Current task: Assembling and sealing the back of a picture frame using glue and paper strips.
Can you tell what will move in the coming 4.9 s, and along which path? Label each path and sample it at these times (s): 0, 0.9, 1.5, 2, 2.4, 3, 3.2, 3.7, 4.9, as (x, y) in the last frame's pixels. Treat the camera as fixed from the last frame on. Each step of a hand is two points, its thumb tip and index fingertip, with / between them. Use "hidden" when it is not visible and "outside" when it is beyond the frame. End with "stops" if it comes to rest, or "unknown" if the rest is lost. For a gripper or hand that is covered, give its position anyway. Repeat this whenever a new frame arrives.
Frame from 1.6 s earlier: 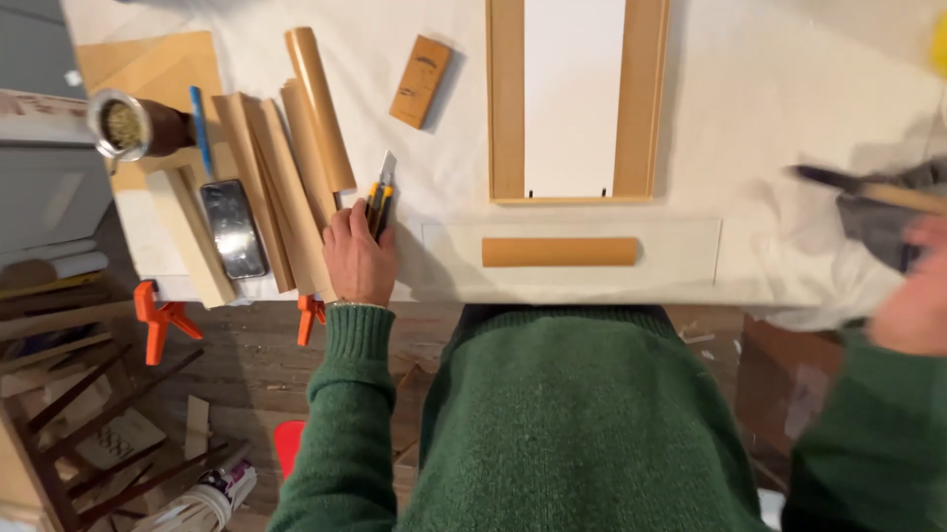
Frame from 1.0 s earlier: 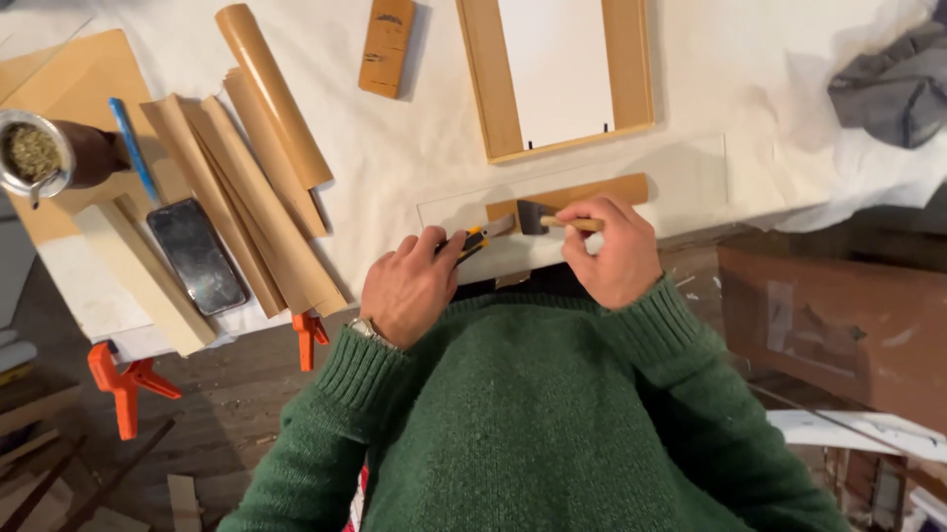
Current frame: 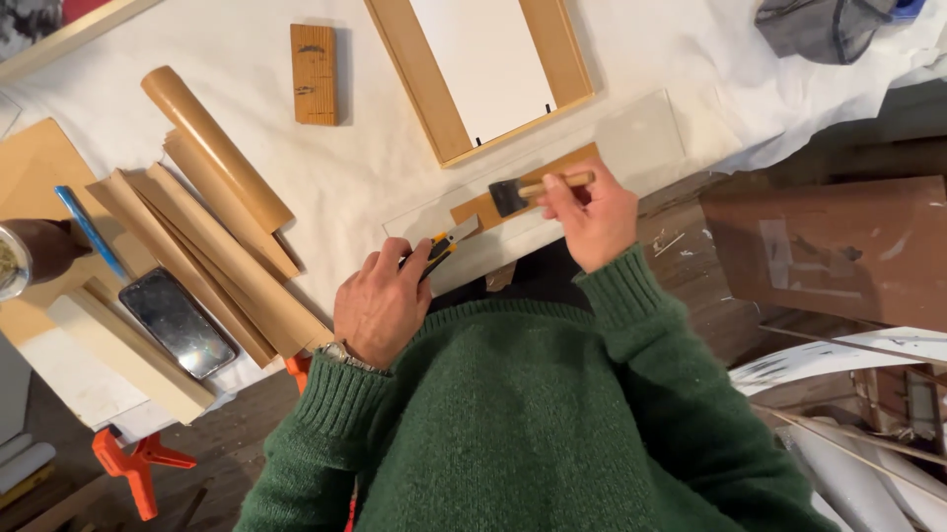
foam brush with wooden handle: (539, 188) (660, 159) (552, 207) (475, 239) (464, 235) (435, 249) (639, 157) (725, 158) outside
yellow and black utility knife: (435, 253) (408, 247) (364, 238) (360, 237) (357, 236) (359, 236) (354, 239) (354, 236) (351, 257)
left hand: (424, 282)/(425, 243) (402, 270)/(397, 234) (370, 268)/(337, 225) (380, 267)/(337, 224) (379, 266)/(336, 221) (375, 267)/(334, 221) (375, 267)/(333, 223) (376, 264)/(333, 222) (382, 280)/(330, 264)
right hand: (570, 169)/(577, 179) (661, 158)/(666, 164) (523, 238)/(534, 239) (481, 254)/(487, 246) (469, 257)/(469, 245) (469, 247)/(462, 241) (610, 163)/(611, 166) (743, 166)/(753, 170) outside

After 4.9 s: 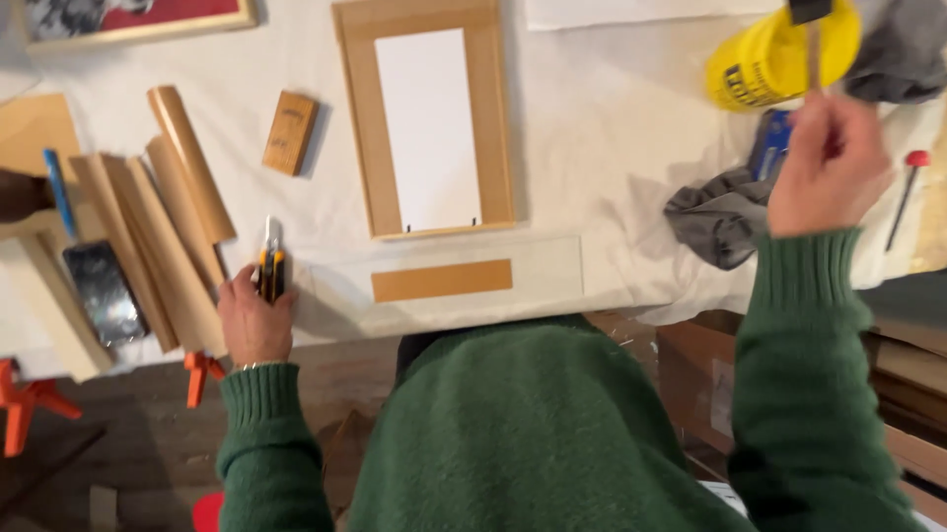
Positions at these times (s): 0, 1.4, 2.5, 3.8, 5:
foam brush with wooden handle: (812, 52) hidden hidden hidden (807, 90)
yellow and black utility knife: (271, 269) (252, 295) stops
short brown paper strip: (442, 279) (418, 285) (457, 216) (459, 213) (449, 219)
left hand: (292, 297)/(249, 270) (361, 318)/(338, 284) (371, 234)/(348, 221) (373, 238)/(369, 219) (329, 225)/(323, 208)
right hand: (793, 118)/(789, 114) (473, 279)/(464, 271) (518, 214)/(526, 208) (506, 217)/(518, 207) (467, 269)/(494, 202)

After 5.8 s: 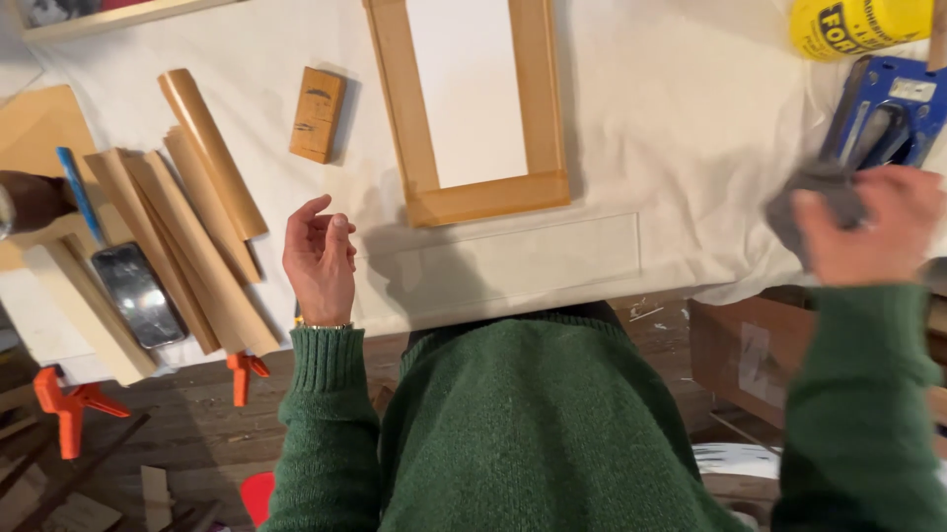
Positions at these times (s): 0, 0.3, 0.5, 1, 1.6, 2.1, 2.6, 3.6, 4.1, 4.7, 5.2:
gray cloth rag: (817, 207) (807, 391) (506, 270) (469, 214) (387, 221) (375, 207) (505, 204) (532, 205) (461, 197) (634, 184) (743, 106)
left hand: (341, 215)/(332, 200) (335, 200)/(332, 189) (354, 152)/(358, 168) (364, 135)/(369, 157) (359, 131)/(363, 153) (351, 134)/(358, 152) (355, 133)/(361, 155) (361, 140)/(360, 157) (356, 133)/(360, 148) (386, 182)/(375, 165) (373, 195)/(361, 174)
right hand: (805, 203)/(853, 202) (764, 236)/(797, 213) (500, 249)/(516, 224) (466, 210)/(470, 191) (400, 213)/(410, 192) (373, 194)/(385, 185) (503, 164)/(525, 159) (524, 176)/(536, 159) (456, 192)/(461, 178) (622, 147)/(659, 114) (551, 168)/(575, 154)

